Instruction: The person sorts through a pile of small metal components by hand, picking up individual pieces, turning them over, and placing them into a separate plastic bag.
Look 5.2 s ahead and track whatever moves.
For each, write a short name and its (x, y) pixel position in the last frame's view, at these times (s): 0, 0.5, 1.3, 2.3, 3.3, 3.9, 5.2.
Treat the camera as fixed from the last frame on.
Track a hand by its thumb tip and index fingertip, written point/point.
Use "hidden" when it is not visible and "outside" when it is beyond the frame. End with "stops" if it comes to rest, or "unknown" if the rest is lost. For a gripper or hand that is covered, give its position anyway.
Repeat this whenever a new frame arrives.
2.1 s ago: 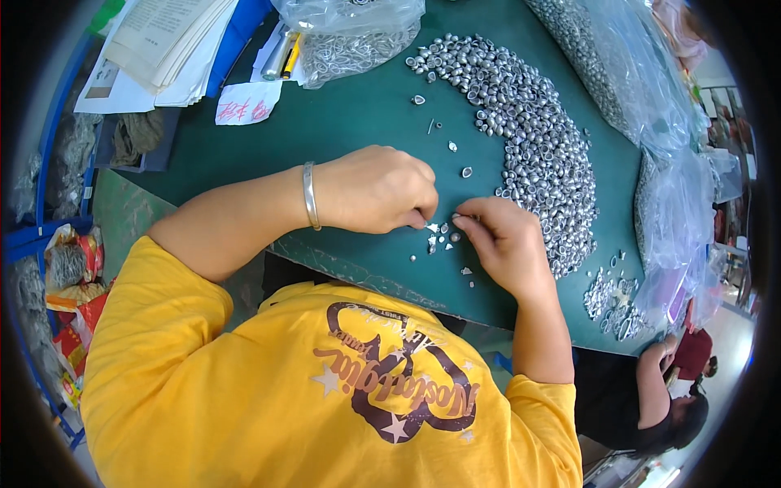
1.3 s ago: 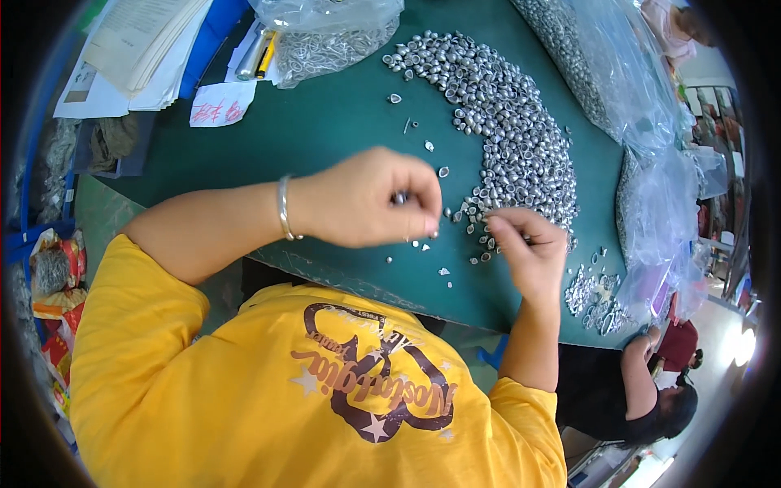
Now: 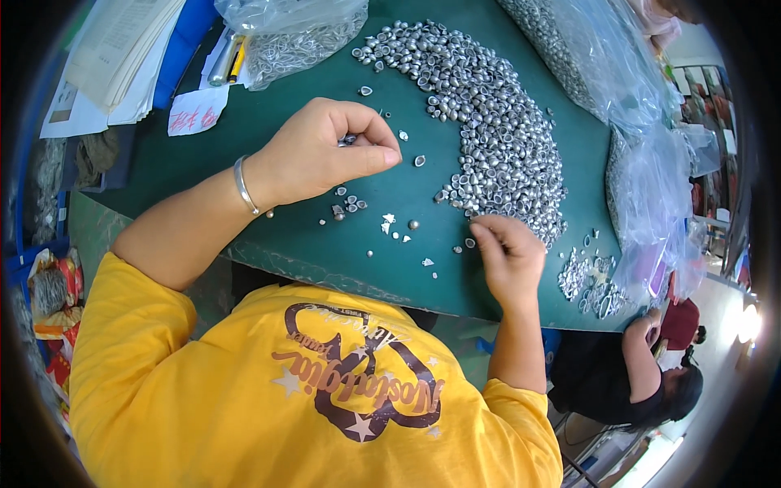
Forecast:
handful of silver metal caps: (347, 140) hidden hidden hidden (311, 131) (319, 125) hidden
left hand: (390, 157)/(389, 157) (448, 258)/(447, 253) (365, 108)/(369, 122) (353, 202)/(353, 197) (348, 102)/(357, 119) (364, 136)/(360, 138) (428, 107)/(429, 103)
right hand: (477, 228)/(483, 222) (489, 246)/(495, 240) (464, 214)/(465, 205) (453, 188)/(450, 181) (365, 222)/(368, 206) (367, 229)/(354, 213) (470, 119)/(466, 121)

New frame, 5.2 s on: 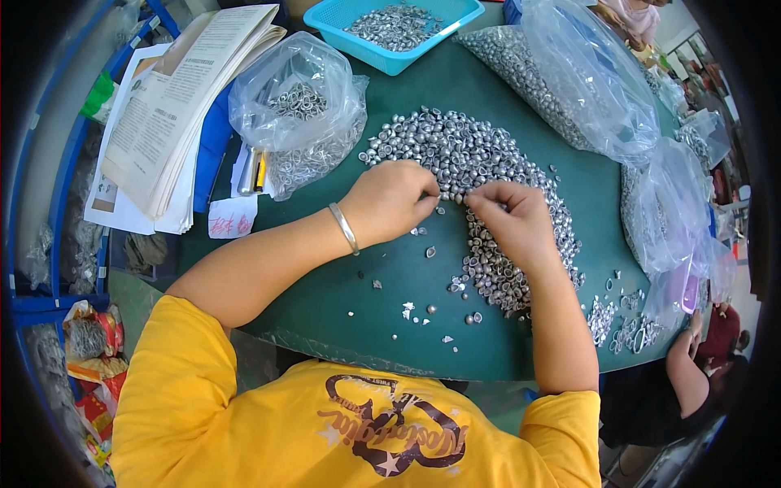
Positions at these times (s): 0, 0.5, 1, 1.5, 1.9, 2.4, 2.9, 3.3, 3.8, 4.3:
handful of silver metal caps: hidden hidden hidden (602, 245) (658, 239) hidden hidden hidden hidden hidden
left hand: (434, 196)/(434, 192) (421, 230)/(424, 220) (497, 274)/(494, 268) (428, 204)/(439, 205) (342, 170)/(359, 183) (336, 165)/(348, 178) (344, 171)/(356, 184) (335, 163)/(350, 171) (345, 169)/(356, 178) (299, 170)/(310, 181)
right hand: (473, 202)/(471, 202) (507, 183)/(493, 194) (486, 236)/(468, 234) (627, 239)/(626, 205) (673, 244)/(676, 215) (686, 210)/(687, 194) (610, 249)/(637, 224) (611, 246)/(638, 225) (596, 246)/(626, 220) (608, 231)/(625, 214)

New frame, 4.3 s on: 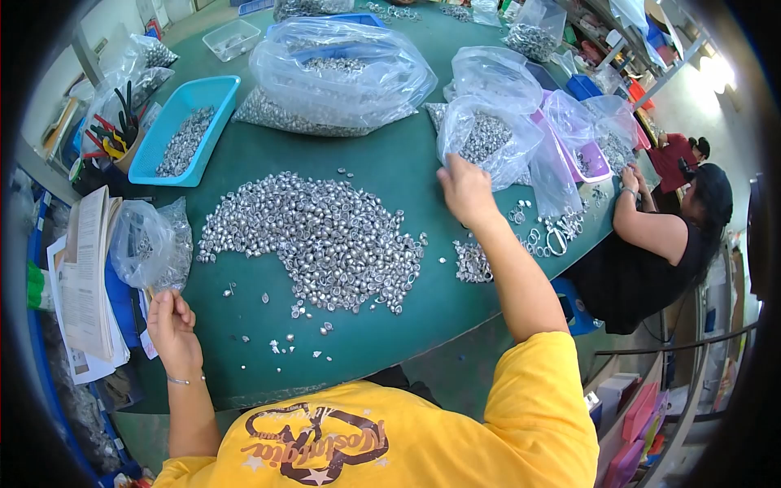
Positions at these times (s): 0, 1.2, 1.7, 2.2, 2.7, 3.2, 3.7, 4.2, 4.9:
small silver metal cap: hidden hidden hidden (249, 339) (250, 337) (287, 327) hidden hidden hidden
left hand: (163, 291)/(172, 294) (174, 286)/(183, 288) (167, 307)/(179, 307) (250, 341)/(247, 330) (250, 342)/(246, 338) (280, 329)/(284, 322) (227, 303)/(230, 294) (227, 302)/(232, 292) (250, 295)/(252, 291)
right hand: (444, 178)/(455, 152) (470, 154)/(470, 154) (500, 137)/(500, 131) (359, 271)/(345, 266) (302, 318)/(296, 314) (302, 335)/(310, 320) (281, 293)/(276, 286) (268, 303)/(264, 282) (351, 316)/(348, 308)

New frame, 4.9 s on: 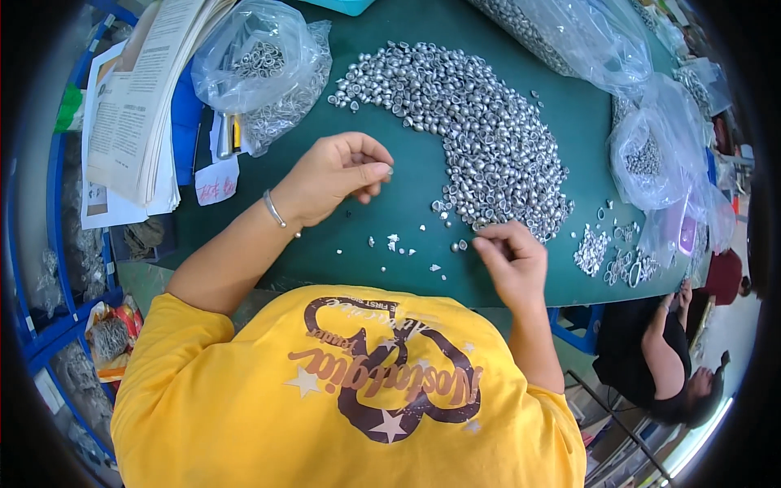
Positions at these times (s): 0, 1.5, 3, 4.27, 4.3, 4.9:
small silver metal cap: hidden hidden hidden (506, 171) (507, 174) (530, 214)
left hand: (386, 171)/(388, 167) (425, 198)/(431, 199) (471, 206)/(477, 203) (466, 176)/(472, 168) (467, 176)/(473, 169) (470, 189)/(480, 178)
right hand: (482, 243)/(485, 234) (456, 254)/(460, 241) (512, 226)/(510, 219) (514, 179)/(514, 167) (515, 180)/(515, 168) (541, 206)/(525, 200)

